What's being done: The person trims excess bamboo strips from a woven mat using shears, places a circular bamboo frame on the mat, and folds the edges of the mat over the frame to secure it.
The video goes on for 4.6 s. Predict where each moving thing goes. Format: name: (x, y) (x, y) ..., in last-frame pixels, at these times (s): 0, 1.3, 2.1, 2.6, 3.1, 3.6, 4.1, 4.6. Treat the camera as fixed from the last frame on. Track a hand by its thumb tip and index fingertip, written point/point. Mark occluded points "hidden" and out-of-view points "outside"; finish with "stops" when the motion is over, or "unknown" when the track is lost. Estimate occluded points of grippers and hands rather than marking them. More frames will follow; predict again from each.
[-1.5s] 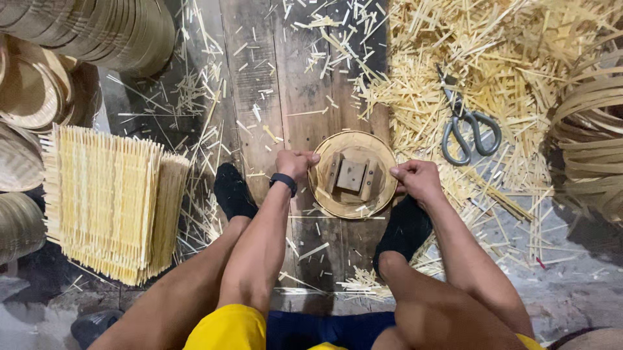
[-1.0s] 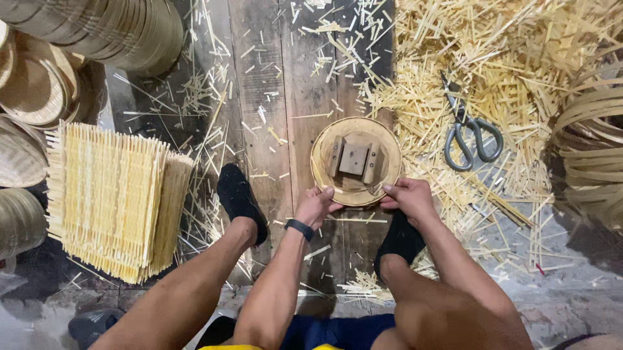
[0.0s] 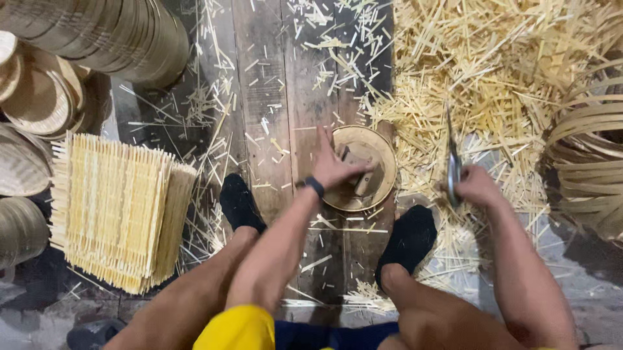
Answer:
metal shears: (454, 165) (427, 152) (465, 138) stops
round wooden mold with block handle: (358, 169) (357, 176) (355, 181) (364, 169) (378, 173) (451, 183) (446, 183) (373, 165)
round woven bamboo tray: (358, 169) (355, 176) (355, 181) (361, 157) (368, 155) (304, 148) (289, 89) outside
left hand: (368, 167)/(315, 122) (351, 203)/(364, 152) (367, 136)/(361, 129) (328, 158)/(328, 157) (345, 156)/(348, 141) (262, 148)/(271, 146) (271, 118)/(274, 115) (334, 151)/(339, 152)
right hand: (440, 187)/(451, 186) (431, 164)/(446, 168) (393, 164)/(397, 167) (388, 182)/(403, 163) (378, 181)/(375, 169) (477, 200)/(460, 173) (472, 198)/(462, 174) (420, 167)/(395, 164)

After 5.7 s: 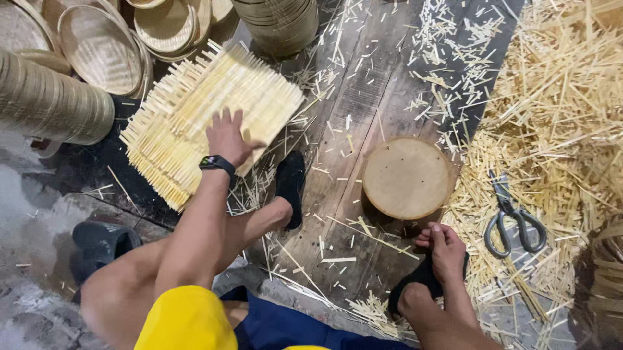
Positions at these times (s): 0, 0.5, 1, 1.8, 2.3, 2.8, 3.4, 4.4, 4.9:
woven bamboo mat: (222, 115) (219, 114) (416, 153) (413, 184) (413, 176) stops
left hand: (259, 139)/(243, 116) (240, 132)/(238, 107) (370, 193)/(389, 188) (367, 176)/(365, 169) (337, 154)/(327, 148) (315, 159)/(305, 159) (298, 164)/(292, 168) (308, 156)/(311, 164) (311, 176)/(305, 172)
right hand: (435, 226)/(429, 226) (435, 230)/(430, 229) (481, 217)/(459, 210) (463, 219)/(472, 216) outside outside outside outside outside

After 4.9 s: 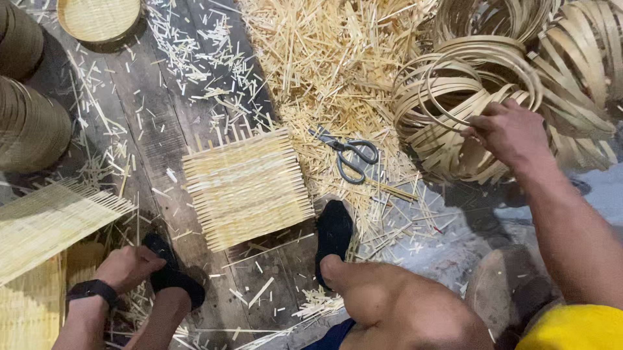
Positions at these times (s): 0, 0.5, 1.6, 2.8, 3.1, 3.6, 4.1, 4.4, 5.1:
thin bamboo hoop: (469, 95) (281, 199) (279, 234) (245, 204) (246, 194) (254, 197) (257, 196) (258, 197) (254, 190)
thin bamboo hoop: (484, 87) (448, 106) stops
left hand: (161, 262)/(154, 261) (174, 159)/(208, 153) (194, 160)/(224, 201) (175, 185)/(183, 201) (196, 197)/(194, 192) (214, 209)/(206, 205) (219, 213)/(214, 206) (219, 211)/(216, 206) (239, 154)/(241, 149)
right hand: (468, 134)/(473, 126) (356, 206)/(335, 203) (218, 200)/(216, 195) (289, 146)/(304, 170) (285, 171)/(287, 165) (288, 177)/(290, 171) (290, 176)/(293, 171) (291, 177)/(295, 173) (244, 238)/(233, 208)

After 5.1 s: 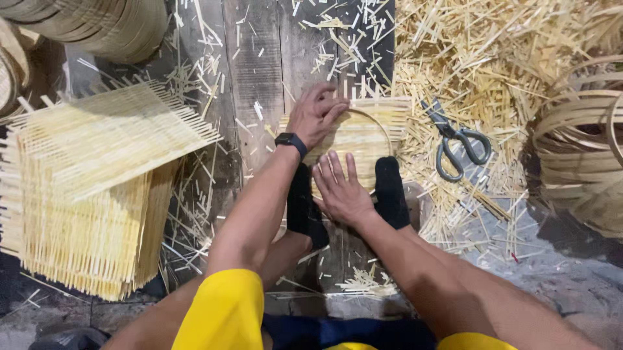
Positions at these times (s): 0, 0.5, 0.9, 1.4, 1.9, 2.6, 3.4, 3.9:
metal shears: (451, 134) (451, 134) (451, 134) (451, 134) (434, 141) (423, 157) (409, 152) (455, 151)
round wooden mold with block handle: hidden hidden hidden (375, 166) (352, 138) (376, 145) (376, 139) (363, 153)
woven bamboo mat: (349, 151) (349, 142) (346, 150) (371, 143) (346, 137) (369, 146) (368, 143) (358, 153)
left hand: (344, 107)/(346, 101) (349, 94)/(348, 98) (341, 92)/(335, 101) (341, 152)/(342, 136) (359, 141)/(304, 116) (371, 170)/(356, 112) (382, 163)/(359, 116) (339, 114)/(312, 95)
right hand: (316, 200)/(315, 166) (362, 100)/(372, 104) (366, 97)/(365, 113) (510, 166)/(519, 169) (440, 172)/(456, 152) (427, 170)/(443, 155) (414, 162)/(429, 168) (459, 175)/(487, 165)

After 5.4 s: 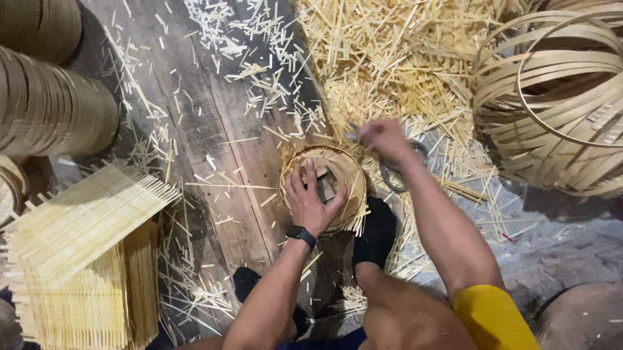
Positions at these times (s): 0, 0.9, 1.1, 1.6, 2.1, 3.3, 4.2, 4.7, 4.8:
metal shears: (389, 157) (405, 84) (404, 89) (406, 112) (393, 139) (393, 172) (369, 139) (374, 138) (376, 138)
round wooden mold with block handle: (325, 187) (319, 175) (321, 177) (322, 184) (322, 184) (324, 179) (320, 165) stops
woven bamboo mat: (325, 188) (320, 178) (321, 178) (319, 186) (319, 186) (324, 181) (322, 168) stops
left hand: (343, 192)/(309, 158) (348, 188)/(312, 157) (344, 200)/(318, 156) (366, 170)/(340, 137) (362, 142)/(364, 141) (348, 185)/(308, 152) (344, 183)/(320, 141) (340, 185)/(316, 141) (348, 165)/(300, 146)
right hand: (364, 134)/(364, 134) (395, 125)/(419, 120) (373, 128)/(412, 109) (389, 139)/(390, 140) (410, 162)/(421, 140) (395, 190)/(416, 168) (377, 156)/(396, 134) (391, 143)/(403, 139) (391, 145)/(408, 139)

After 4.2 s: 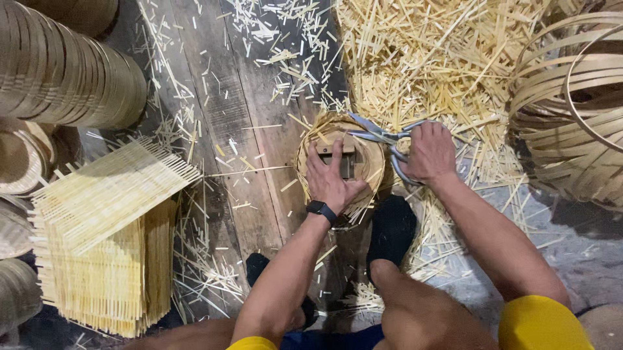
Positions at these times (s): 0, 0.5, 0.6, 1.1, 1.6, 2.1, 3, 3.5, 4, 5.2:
metal shears: (391, 139) (397, 138) (398, 138) (396, 137) (392, 140) (391, 139) (390, 140) (385, 139) (370, 139) (433, 121)
round wooden mold with block handle: (341, 163) (344, 164) (342, 163) (345, 163) (343, 168) (334, 167) (328, 166) (327, 170) (327, 175) (333, 188)
woven bamboo mat: (341, 165) (342, 164) (340, 163) (343, 163) (341, 167) (334, 167) (329, 167) (328, 170) (329, 175) (335, 186)
left hand: (361, 182)/(341, 137) (357, 184)/(337, 137) (368, 164)/(319, 140) (369, 168)/(339, 140) (362, 182)/(348, 148) (358, 179)/(337, 138) (355, 167)/(310, 135) (357, 167)/(332, 133) (353, 196)/(356, 157) (318, 137)/(312, 132)
right hand: (398, 157)/(421, 136) (414, 144)/(428, 142) (414, 147)/(432, 141) (407, 152)/(431, 139) (404, 150)/(422, 142) (406, 151)/(425, 150) (407, 146)/(419, 139) (395, 152)/(419, 134) (380, 154)/(403, 132) (369, 170)/(377, 168)

